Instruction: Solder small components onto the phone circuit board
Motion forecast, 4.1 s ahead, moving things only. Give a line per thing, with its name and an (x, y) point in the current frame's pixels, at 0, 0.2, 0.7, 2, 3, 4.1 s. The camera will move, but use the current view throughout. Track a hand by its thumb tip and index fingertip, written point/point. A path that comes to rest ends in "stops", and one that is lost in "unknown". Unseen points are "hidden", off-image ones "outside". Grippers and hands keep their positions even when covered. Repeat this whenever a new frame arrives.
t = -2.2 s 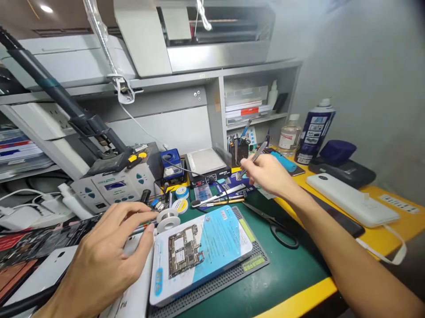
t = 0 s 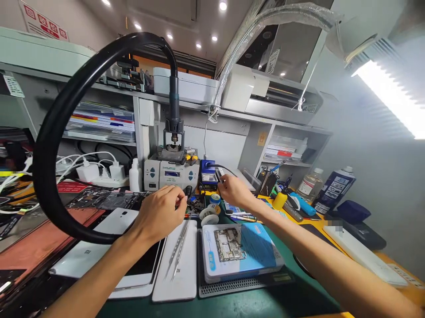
spool of solder wire: (209, 216) (209, 216) (209, 216) (209, 216) (217, 212) (219, 219)
left hand: (188, 199)/(184, 194) (187, 201)/(183, 195) (183, 233)/(172, 231) (189, 223)/(183, 218) (210, 213)/(220, 205) (215, 223)/(224, 216)
right hand: (216, 185)/(217, 181) (210, 176)/(213, 172) (209, 169)/(212, 165) unknown

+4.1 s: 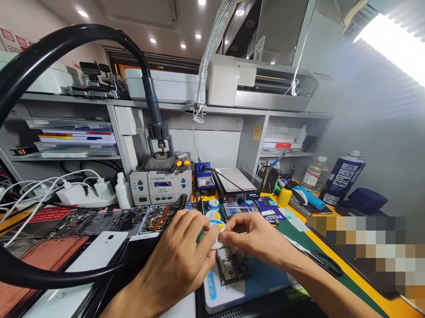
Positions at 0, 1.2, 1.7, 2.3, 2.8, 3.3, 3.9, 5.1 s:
spool of solder wire: (216, 233) (220, 234) (216, 235) (217, 236) (217, 236) (208, 234) (199, 230) (200, 229)
left hand: (210, 241)/(220, 231) (212, 242)/(222, 232) (209, 248)/(216, 250) (208, 251)/(215, 251) (211, 248)/(214, 247) (207, 237)/(217, 222) (203, 231)/(209, 210) (203, 229)/(211, 218)
right hand: (220, 235)/(225, 241) (221, 250)/(225, 232) (228, 255)/(227, 234) (228, 251)/(228, 237) (228, 248)/(231, 250) (224, 230)/(230, 237) (225, 217)/(232, 225) (229, 214)/(234, 223)

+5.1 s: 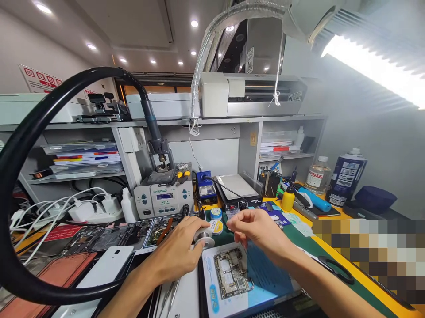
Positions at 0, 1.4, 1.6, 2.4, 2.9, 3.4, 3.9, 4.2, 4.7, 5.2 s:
grey soldering iron: (208, 178) (208, 178) (208, 178) (208, 178) (208, 178) (211, 178) (221, 174) (268, 158) (271, 183) (266, 214)
left hand: (204, 239)/(212, 228) (210, 233)/(214, 239) (209, 233)/(210, 236) (201, 230)/(199, 233) (195, 228)/(199, 236) (198, 232)/(201, 241) (203, 236)/(205, 246) (207, 240)/(207, 249) (210, 249)/(209, 260) (209, 251)/(214, 259)
right hand: (227, 223)/(233, 231) (232, 223)/(238, 235) (228, 222)/(232, 230) (213, 245)/(214, 241) (213, 234)/(214, 230) (205, 183)/(207, 178) (216, 174)/(217, 170) (273, 155)/(269, 158) (276, 176)/(281, 181) (257, 209)/(260, 221)

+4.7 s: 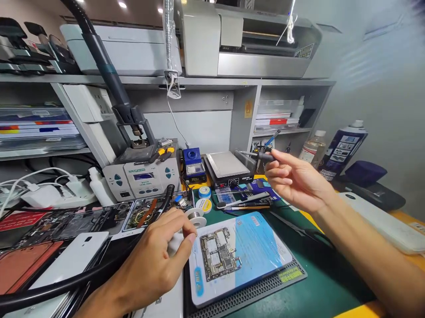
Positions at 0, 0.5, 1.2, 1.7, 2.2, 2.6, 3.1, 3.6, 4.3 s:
grey soldering iron: (267, 158) (257, 191) (261, 199) (261, 200) (260, 201) (260, 201) (260, 201) (259, 199) (263, 205)
left hand: (194, 234)/(193, 245) (193, 235)/(198, 244) (195, 238)/(204, 241) (193, 237)/(203, 245) (193, 237)/(206, 243) (193, 238)/(205, 246) (195, 235)/(206, 242) stops
right hand: (275, 150)/(280, 155) (249, 187)/(252, 201) (248, 201)/(249, 211) (246, 205)/(247, 216) (244, 206)/(247, 217) (244, 207)/(248, 219) (242, 207)/(246, 219) (240, 206)/(246, 215) (244, 215)/(245, 219)

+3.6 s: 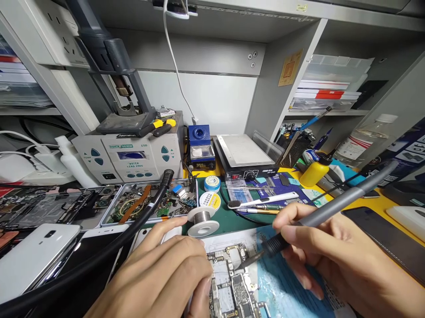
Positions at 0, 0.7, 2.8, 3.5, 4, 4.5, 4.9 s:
grey soldering iron: (313, 219) (316, 227) hidden hidden (322, 253) (323, 260) (326, 244)
left hand: (197, 265)/(213, 284) (196, 268)/(214, 283) (194, 268)/(205, 292) (191, 272)/(202, 296) (190, 269)/(197, 298) (190, 272)/(197, 302) (189, 272)/(196, 302)
right hand: (276, 224)/(281, 238) (278, 238)/(276, 239) unknown

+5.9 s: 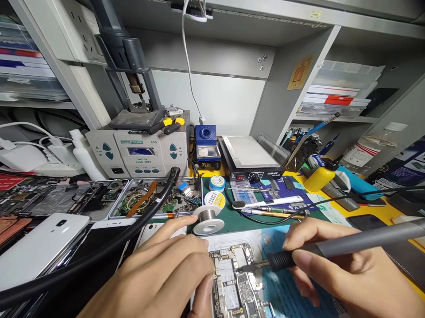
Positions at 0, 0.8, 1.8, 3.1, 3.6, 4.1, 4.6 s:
grey soldering iron: (329, 248) (330, 258) (331, 252) (331, 255) (331, 261) (331, 262) (335, 259)
right hand: (282, 247)/(290, 256) (284, 267)/(291, 266) (284, 256)/(288, 259) (281, 262)/(289, 261) (286, 265)/(291, 267) (287, 264)/(293, 271) (287, 262)/(291, 266)

